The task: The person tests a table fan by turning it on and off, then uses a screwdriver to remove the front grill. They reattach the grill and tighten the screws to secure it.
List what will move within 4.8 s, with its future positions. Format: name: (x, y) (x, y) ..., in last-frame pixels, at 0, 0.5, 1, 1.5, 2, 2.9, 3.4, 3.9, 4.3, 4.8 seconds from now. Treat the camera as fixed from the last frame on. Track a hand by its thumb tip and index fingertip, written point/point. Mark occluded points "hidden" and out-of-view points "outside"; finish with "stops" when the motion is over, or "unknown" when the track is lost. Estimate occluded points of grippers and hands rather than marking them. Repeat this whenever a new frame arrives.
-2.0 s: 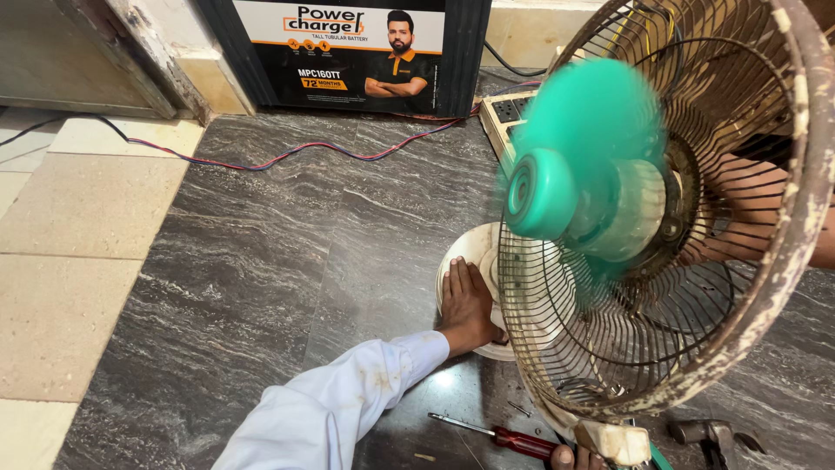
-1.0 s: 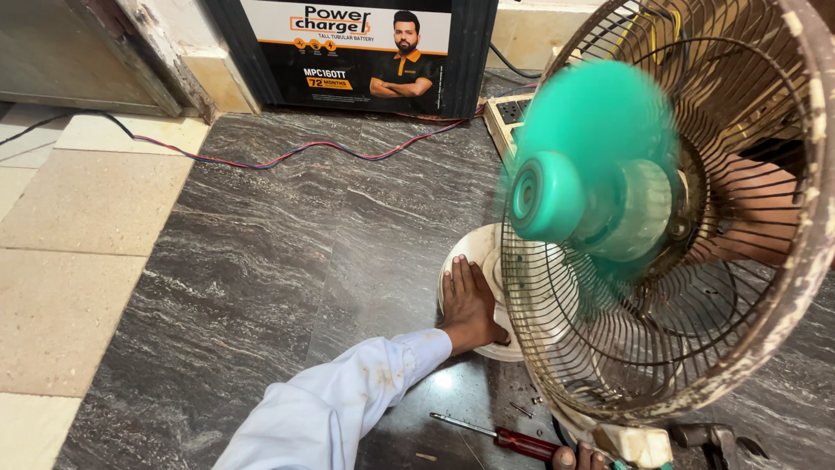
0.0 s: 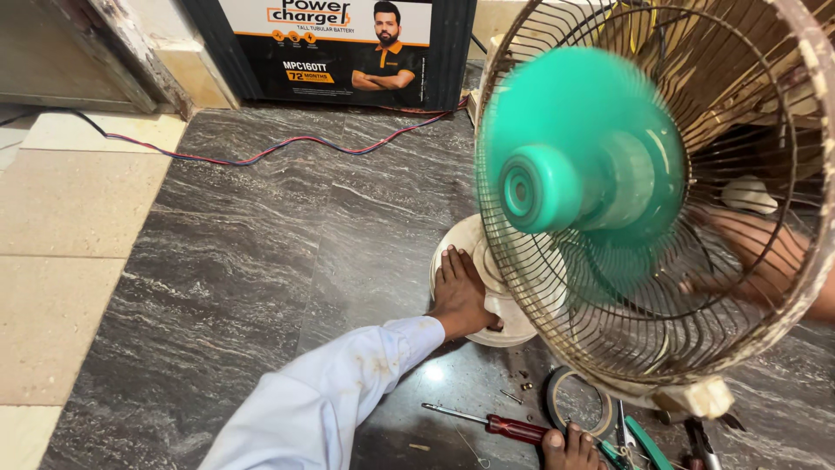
left hand: (502, 328)/(459, 251) (505, 317)/(462, 247) (512, 312)/(473, 243) (510, 295)/(498, 244) (512, 291)/(504, 264) (485, 279)/(468, 233) (495, 292)/(475, 236) (499, 301)/(470, 244) (505, 300)/(471, 243) (487, 288)/(474, 233)
right hand: (549, 413)/(563, 407) (557, 369)/(568, 361) (489, 370)/(493, 314) (512, 339)/(486, 272) (527, 320)/(493, 267) (505, 366)/(474, 319) (505, 365)/(472, 315) (506, 364)/(475, 310) (511, 363)/(477, 310) (512, 374)/(480, 322)

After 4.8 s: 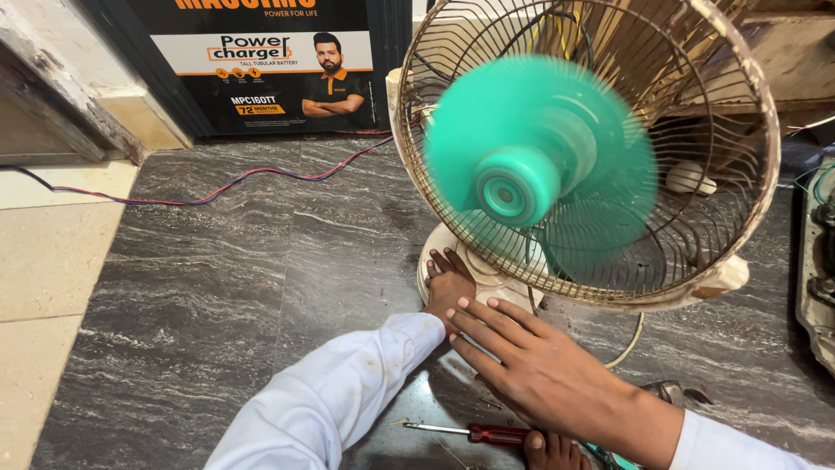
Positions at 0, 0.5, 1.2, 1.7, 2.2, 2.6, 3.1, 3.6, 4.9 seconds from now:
left hand: (468, 297)/(448, 245) (478, 306)/(445, 248) (488, 317)/(442, 247) (491, 320)/(443, 246) stops
right hand: (495, 382)/(457, 334) (490, 387)/(453, 342) (487, 397)/(449, 354) (492, 425)/(450, 384) (488, 435)/(450, 400) (488, 441)/(450, 406) (483, 440)/(445, 407) stops

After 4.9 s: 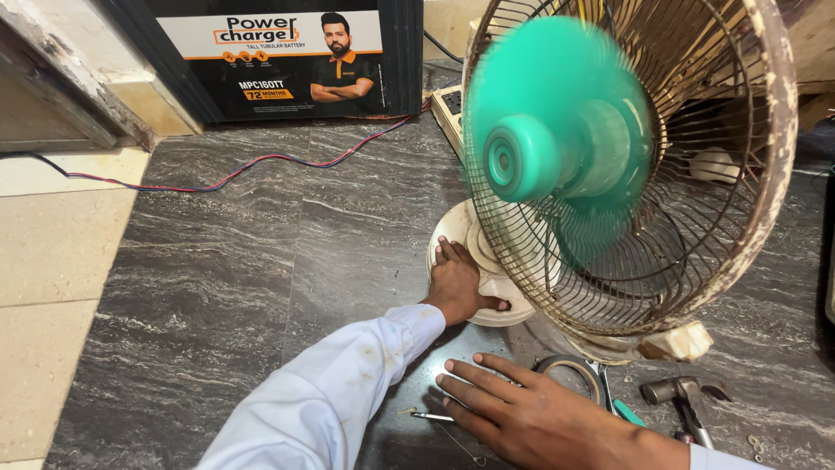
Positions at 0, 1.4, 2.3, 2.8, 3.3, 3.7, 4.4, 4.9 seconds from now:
left hand: (506, 311)/(453, 242) (508, 309)/(455, 244) (509, 308)/(454, 245) (508, 307)/(455, 248) (510, 308)/(457, 250) (507, 306)/(455, 249) (507, 306)/(454, 247) (497, 296)/(463, 269)

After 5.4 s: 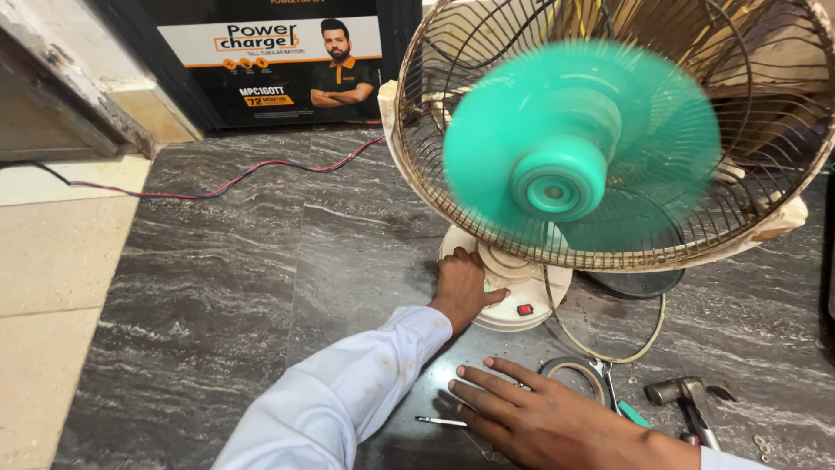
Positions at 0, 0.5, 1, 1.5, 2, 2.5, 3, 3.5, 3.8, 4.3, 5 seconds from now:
left hand: (505, 298)/(464, 268) (518, 296)/(474, 270) (517, 302)/(473, 271) (520, 303)/(474, 270) (514, 301)/(470, 269) (501, 304)/(468, 276) (492, 299)/(484, 292) (474, 296)/(483, 294) (470, 294)/(479, 287) (497, 291)/(469, 286) (476, 290)/(474, 286)
right hand: (497, 440)/(462, 409) (499, 442)/(468, 412) (520, 428)/(487, 380) (544, 363)/(538, 309) (539, 381)/(498, 323) (548, 378)/(521, 319) (540, 374)/(521, 308) (558, 372)/(518, 307) stops

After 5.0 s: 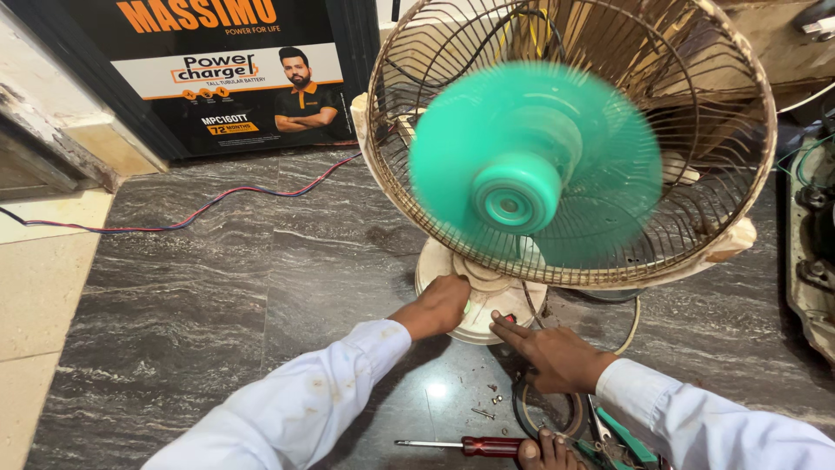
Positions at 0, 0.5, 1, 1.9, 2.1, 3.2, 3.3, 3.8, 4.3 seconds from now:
left hand: (458, 305)/(457, 301) (458, 309)/(465, 299) (466, 311)/(483, 309) (466, 320)/(474, 308) (459, 318)/(468, 306) (456, 308)/(462, 290) (458, 303)/(458, 284) (444, 290)/(459, 275) (452, 265)/(464, 259)
right hand: (544, 379)/(496, 320) (543, 378)/(500, 320) (541, 380)/(500, 322) (593, 344)/(592, 317) (589, 316)/(589, 307) (584, 337)/(585, 315) (589, 353)/(589, 330) (634, 434)/(618, 396) (663, 409)/(623, 368)

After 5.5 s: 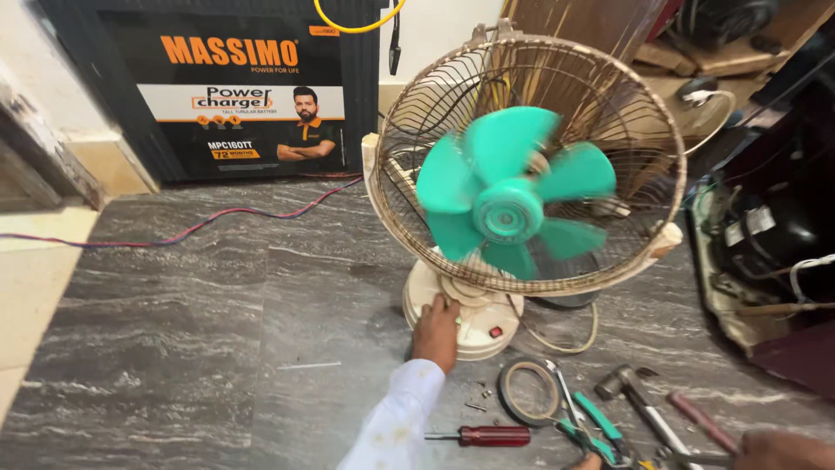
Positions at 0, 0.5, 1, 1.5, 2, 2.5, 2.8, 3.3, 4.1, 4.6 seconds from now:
paintbrush with dark red handle: (711, 431) (717, 353) (664, 221) (653, 255) (578, 263) (570, 250) (616, 248) (596, 294) (543, 407) (501, 390)
left hand: (455, 324)/(458, 306) (457, 340)/(445, 323) (422, 258)/(416, 238) (457, 282)/(451, 268) (473, 293)/(465, 281) (473, 287)/(469, 278) (477, 286)/(470, 276) (455, 278)/(451, 265) (457, 276)/(451, 263) (465, 276)/(458, 265)
right hand: (725, 463)/(738, 467) (703, 377)/(690, 367) (671, 306)/(663, 296) (686, 297)/(655, 284) (665, 320)/(649, 293) (613, 351)/(613, 316) (646, 344)/(642, 316) (623, 377)/(622, 352) (537, 370)/(537, 355) (528, 254)/(534, 245)

